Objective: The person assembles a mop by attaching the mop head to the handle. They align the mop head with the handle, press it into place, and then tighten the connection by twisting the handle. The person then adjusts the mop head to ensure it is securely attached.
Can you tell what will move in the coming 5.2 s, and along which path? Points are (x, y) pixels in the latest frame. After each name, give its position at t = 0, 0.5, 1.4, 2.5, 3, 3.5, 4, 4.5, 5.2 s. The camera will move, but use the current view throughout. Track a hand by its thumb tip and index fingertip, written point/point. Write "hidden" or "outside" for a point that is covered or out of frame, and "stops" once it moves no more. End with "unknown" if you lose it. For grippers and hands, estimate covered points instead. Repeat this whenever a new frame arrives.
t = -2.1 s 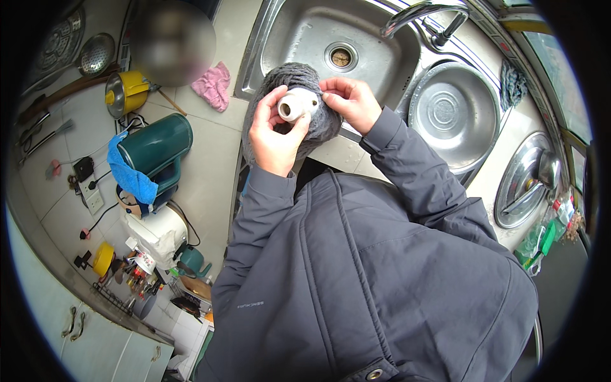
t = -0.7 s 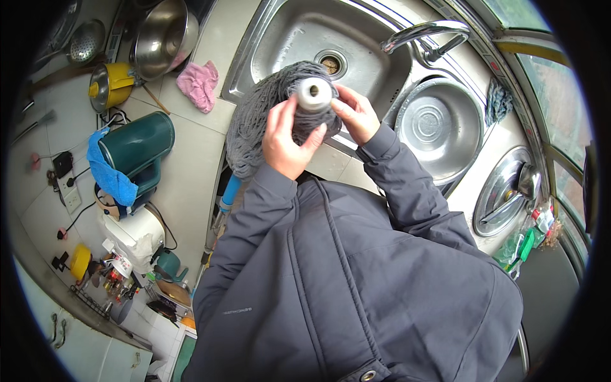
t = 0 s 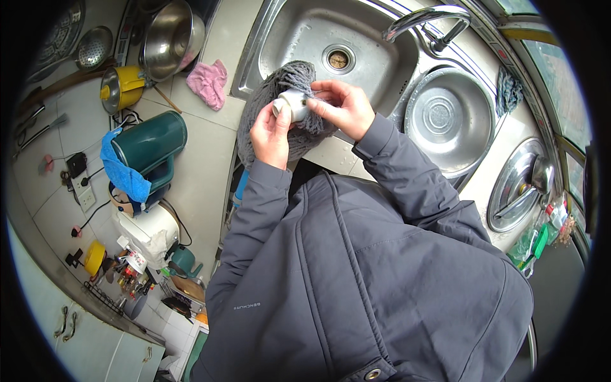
left hand: (282, 106)/(282, 99) (291, 108)/(283, 99) (302, 110)/(287, 98) (319, 119)/(301, 94) (319, 119)/(306, 92) (319, 120)/(304, 91) (313, 119)/(296, 92) (310, 110)/(292, 93) (306, 109)/(289, 93)
right hand: (312, 104)/(311, 89) (318, 101)/(314, 88) (321, 102)/(317, 90) (337, 94)/(329, 85) (340, 92)/(330, 84) (342, 92)/(331, 85) (337, 95)/(329, 85) (331, 102)/(324, 87) (332, 105)/(323, 86)

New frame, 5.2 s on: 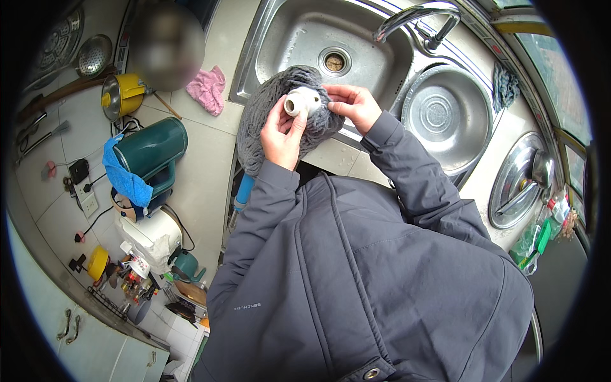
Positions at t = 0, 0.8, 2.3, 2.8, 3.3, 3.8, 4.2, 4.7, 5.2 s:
left hand: (303, 112)/(287, 97) (284, 109)/(275, 97) (332, 120)/(331, 103) (328, 120)/(327, 105) (322, 120)/(319, 105) (317, 124)/(316, 110) (336, 135)/(337, 123) (332, 136)/(332, 124) (331, 135)/(332, 121)
right hand: (328, 107)/(319, 89) (316, 115)/(309, 95) (354, 86)/(333, 84) (353, 89)/(332, 85) (356, 93)/(334, 84) (357, 90)/(335, 83) stops

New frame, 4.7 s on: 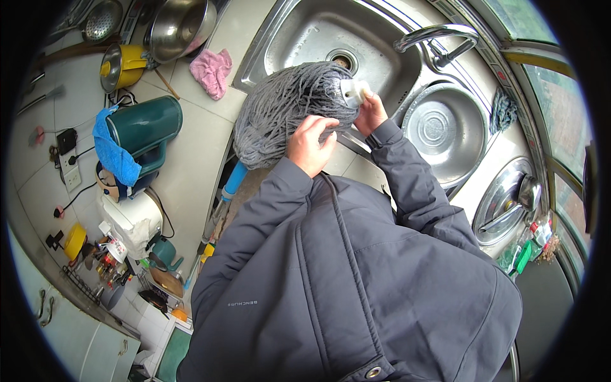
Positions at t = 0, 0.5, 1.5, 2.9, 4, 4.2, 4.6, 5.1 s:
mop handle with blue grip: (234, 181) (234, 181) (234, 181) (234, 181) (250, 157) stops
left hand: (333, 136)/(335, 123) (332, 134)/(335, 121) (333, 137)/(336, 124) (317, 127)/(317, 99) (260, 159)/(245, 150) (260, 161)/(247, 155) stops
right hand: (366, 91)/(346, 83) (364, 92)/(345, 85) (360, 93)/(343, 84) (315, 114)/(334, 79) (340, 93)/(355, 71) (326, 107)/(328, 87) (266, 160)/(268, 147) (266, 161)/(269, 142)

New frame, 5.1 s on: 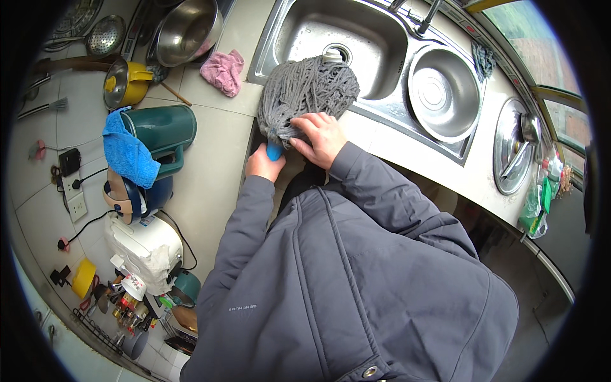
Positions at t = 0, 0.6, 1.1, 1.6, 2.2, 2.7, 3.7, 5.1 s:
gray string mop head: (305, 94) (304, 95) (312, 95) (313, 89) (310, 94) (311, 90) (317, 86) (323, 92)
mop handle with blue grip: (274, 151) (278, 153) (283, 131) (293, 137) (292, 136) (291, 135) (301, 130) (289, 150)
left hand: (283, 156)/(270, 150) (288, 159)/(276, 149) (292, 140)/(281, 130) (301, 144)/(290, 129) (305, 142)/(297, 134) (299, 140)/(287, 130) (310, 131)/(299, 125) (296, 112)/(296, 108)
right hand: (296, 142)/(295, 121) (295, 144)/(302, 130) (320, 132)/(317, 120) (301, 111)/(283, 88) (302, 149)/(292, 125) (320, 103)/(319, 99) (322, 131)/(328, 103) (304, 150)/(309, 123)

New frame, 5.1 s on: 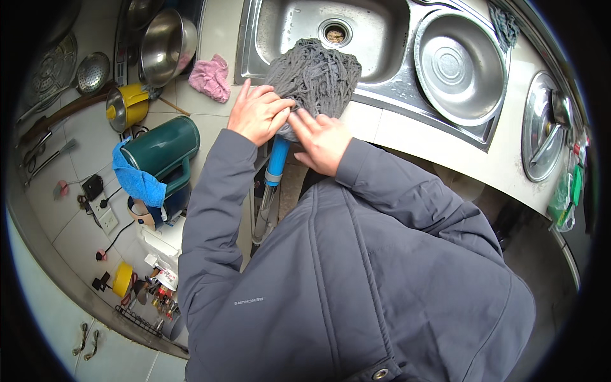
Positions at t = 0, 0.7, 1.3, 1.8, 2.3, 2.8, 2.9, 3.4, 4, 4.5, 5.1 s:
gray string mop head: (313, 84) (305, 84) (310, 71) (311, 67) (310, 68) (305, 66) (303, 66) (305, 66) (308, 69) (311, 67) (314, 63)
mop handle with blue grip: (277, 160) (282, 143) (284, 115) (280, 105) (287, 108) (289, 107) (289, 107) (291, 107) (302, 111) (296, 110) (290, 109)
left hand: (286, 111)/(287, 106) (295, 141)/(270, 112) (299, 104)/(276, 84) (306, 98)/(272, 76) (301, 106)/(264, 79) (299, 106)/(268, 76) (299, 106)/(268, 76) (300, 106)/(268, 77) (309, 110)/(285, 83) (308, 106)/(279, 79) (307, 104)/(272, 77)
right hand: (299, 151)/(302, 122) (307, 118)/(300, 112) (313, 99)/(315, 79) (306, 130)/(307, 96) (313, 80)/(312, 75) (314, 71)/(303, 63) (314, 67)/(306, 60) (314, 70)/(310, 63) (312, 70)/(312, 69) (311, 81)/(316, 65) (319, 93)/(317, 82)

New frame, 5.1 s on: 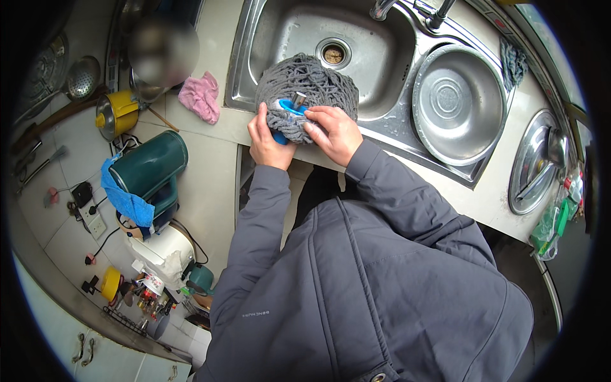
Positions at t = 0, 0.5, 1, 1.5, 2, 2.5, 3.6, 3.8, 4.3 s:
gray string mop head: (307, 92) (303, 92) (309, 93) (307, 96) (304, 96) (300, 88) (297, 90) (297, 87) (300, 75)
right hand: (309, 127)/(308, 113) (308, 103)/(304, 90) (326, 69)/(326, 66) (316, 75)/(317, 54) (310, 96)/(305, 93) (310, 65)/(301, 46) (292, 79)/(279, 64) (287, 85)/(283, 69) (284, 118)/(258, 98)

